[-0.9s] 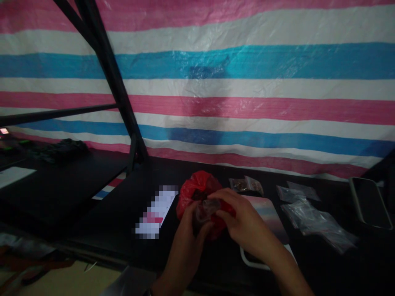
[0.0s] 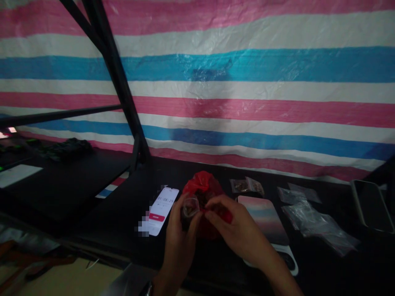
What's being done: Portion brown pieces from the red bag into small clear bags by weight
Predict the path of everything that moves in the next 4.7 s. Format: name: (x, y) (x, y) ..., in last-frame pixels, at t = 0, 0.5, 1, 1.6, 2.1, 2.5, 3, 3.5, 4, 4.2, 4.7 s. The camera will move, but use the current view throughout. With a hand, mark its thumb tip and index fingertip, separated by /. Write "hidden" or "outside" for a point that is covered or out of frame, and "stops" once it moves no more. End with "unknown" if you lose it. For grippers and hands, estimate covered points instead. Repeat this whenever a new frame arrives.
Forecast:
small clear zip bag with brown pieces: (190, 210) (210, 210) (250, 204) (227, 221) (184, 223) (179, 218) (191, 212) (210, 205) (218, 206) (214, 206) (201, 204)
small clear scoop cup: hidden hidden hidden (216, 197) (212, 197) (210, 197) (207, 197) (216, 199) (223, 200) (217, 201) (213, 190)
left hand: (196, 210)/(187, 196) (213, 214)/(203, 191) (241, 198)/(243, 203) (234, 220)/(232, 210) (191, 213)/(191, 212) (182, 207)/(184, 206) (197, 208)/(194, 199) (210, 205)/(211, 189) (219, 206)/(218, 192) (221, 204)/(218, 192) (210, 200)/(205, 191)
right hand: (205, 210)/(202, 210) (223, 204)/(219, 206) (263, 194)/(261, 197) (238, 190)/(230, 192) (211, 202)/(205, 199) (202, 211)/(187, 205) (209, 202)/(205, 191) (220, 206)/(212, 193) (227, 205)/(211, 193) (227, 206)/(205, 195) (215, 197)/(216, 187)

